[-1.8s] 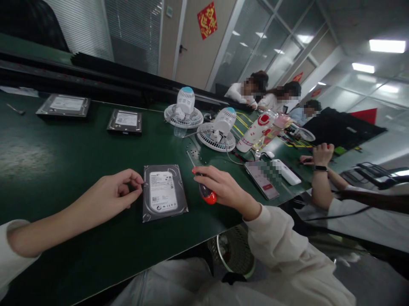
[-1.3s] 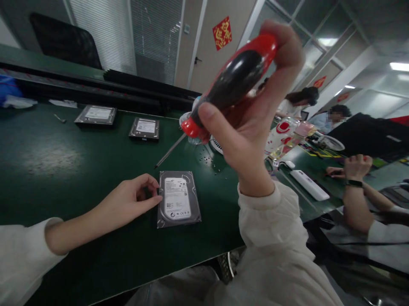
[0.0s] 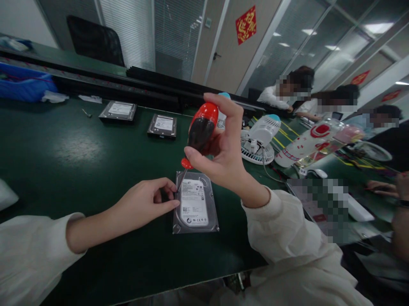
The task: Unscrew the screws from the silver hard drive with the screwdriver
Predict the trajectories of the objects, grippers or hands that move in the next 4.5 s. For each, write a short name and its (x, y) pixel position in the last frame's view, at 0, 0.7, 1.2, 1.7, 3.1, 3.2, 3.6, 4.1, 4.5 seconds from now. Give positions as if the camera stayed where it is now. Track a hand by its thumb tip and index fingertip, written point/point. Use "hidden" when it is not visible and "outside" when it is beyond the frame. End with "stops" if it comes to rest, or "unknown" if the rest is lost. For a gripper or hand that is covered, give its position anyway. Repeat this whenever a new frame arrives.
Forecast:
red and black screwdriver: (197, 140) (196, 141) (195, 141) (192, 142) (199, 152) (199, 152) (203, 157) (200, 153) (202, 151)
left hand: (181, 201)/(174, 195) (176, 197)/(175, 196) (178, 193)/(175, 196) stops
right hand: (184, 151)/(205, 96) (185, 148)/(202, 98) (186, 148)/(202, 99) (188, 149)/(197, 99) (219, 139)/(192, 97) (213, 140)/(195, 95) (210, 142)/(195, 104) (225, 134)/(190, 99) (218, 137)/(188, 98)

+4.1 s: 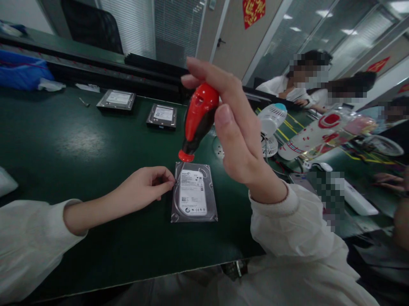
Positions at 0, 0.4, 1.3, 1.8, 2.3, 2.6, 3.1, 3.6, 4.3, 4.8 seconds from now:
right hand: (224, 113)/(186, 72) (217, 116)/(183, 71) (200, 118)/(200, 80) (212, 115)/(190, 76) (204, 125)/(195, 80) (213, 116)/(199, 78) (206, 118)/(198, 84) (218, 116)/(189, 77) (210, 122)/(195, 80) (206, 123)/(193, 68)

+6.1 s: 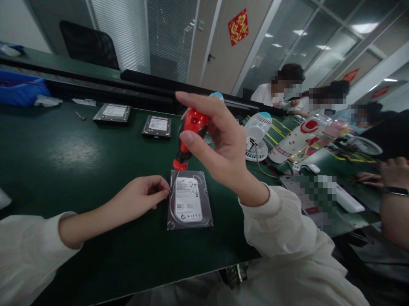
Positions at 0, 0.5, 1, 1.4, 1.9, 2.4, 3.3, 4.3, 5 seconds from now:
red and black screwdriver: (187, 144) (185, 141) (183, 140) (184, 140) (190, 143) (196, 147) (189, 142) stops
right hand: (189, 135)/(174, 100) (195, 131)/(182, 102) (196, 135)/(177, 100) (202, 129)/(177, 93) (192, 135)/(181, 99) (194, 139)/(185, 104) (205, 132)/(176, 94) (200, 136)/(182, 99) (191, 141)/(195, 95)

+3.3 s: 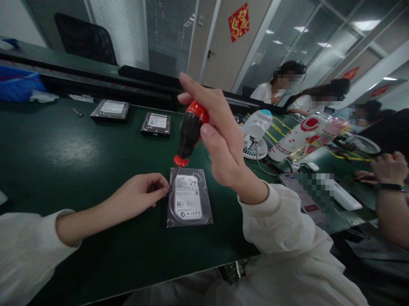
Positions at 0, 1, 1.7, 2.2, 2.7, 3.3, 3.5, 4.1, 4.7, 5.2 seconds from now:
right hand: (206, 128)/(176, 87) (201, 131)/(182, 94) (191, 137)/(196, 88) (190, 140)/(175, 101) (193, 127)/(185, 94) (199, 122)/(185, 82) (193, 131)/(183, 94) (201, 126)/(179, 85) (193, 127)/(185, 96) (196, 129)/(182, 99)

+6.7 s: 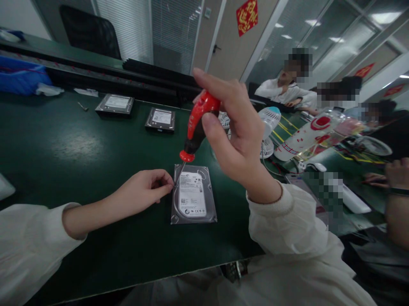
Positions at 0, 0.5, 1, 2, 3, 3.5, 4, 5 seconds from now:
right hand: (208, 124)/(189, 80) (214, 117)/(192, 73) (207, 118)/(189, 83) (209, 118)/(187, 85) (222, 119)/(185, 80) (208, 122)/(186, 82) (207, 122)/(193, 79) (220, 116)/(189, 86)

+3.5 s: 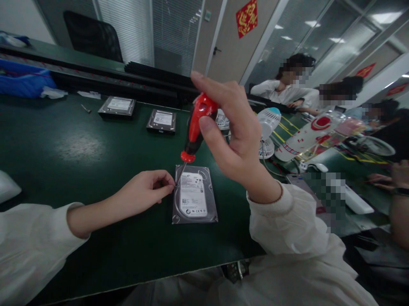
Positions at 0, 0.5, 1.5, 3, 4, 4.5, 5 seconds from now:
right hand: (209, 124)/(187, 85) (208, 123)/(194, 83) (220, 117)/(189, 89) (209, 128)/(188, 86) (197, 127)/(194, 95) (211, 119)/(192, 92) (222, 116)/(194, 79)

